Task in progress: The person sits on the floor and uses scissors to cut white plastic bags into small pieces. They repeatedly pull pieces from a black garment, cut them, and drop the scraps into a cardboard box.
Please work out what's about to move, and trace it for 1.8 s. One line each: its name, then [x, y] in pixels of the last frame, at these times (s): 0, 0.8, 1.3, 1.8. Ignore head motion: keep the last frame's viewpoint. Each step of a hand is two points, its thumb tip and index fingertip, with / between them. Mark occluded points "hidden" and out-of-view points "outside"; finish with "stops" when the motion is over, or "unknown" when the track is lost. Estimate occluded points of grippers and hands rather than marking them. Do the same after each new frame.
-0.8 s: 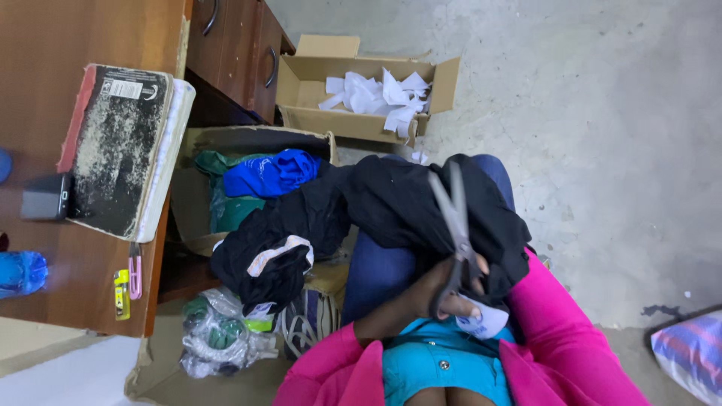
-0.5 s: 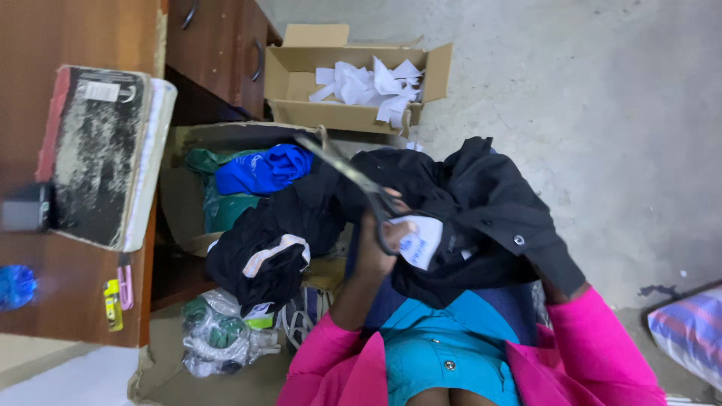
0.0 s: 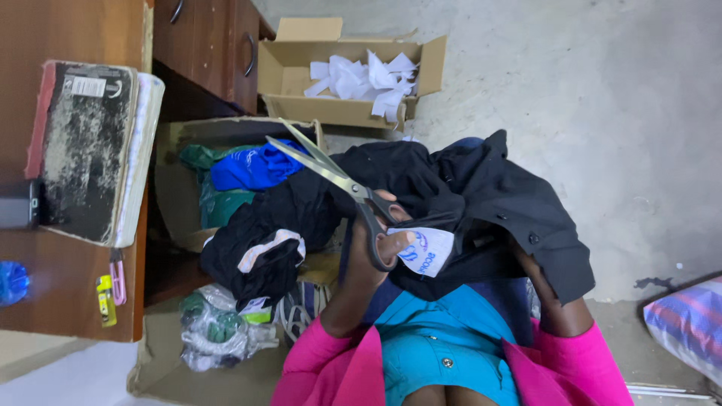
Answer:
black-handled scissors: [358, 191] [399, 183] [366, 157] [443, 204]
black garment with white logo patch: [465, 214] [456, 204] [436, 218] [421, 192]
white sheet with orange markings: hidden hidden [483, 193] [525, 183]
left hand: [414, 243]/[393, 207] [439, 222]/[420, 193] [386, 199]/[366, 169] [460, 244]/[449, 219]
right hand: [480, 256]/[484, 262] [454, 236]/[465, 245] [498, 198]/[505, 220] [587, 181]/[572, 186]

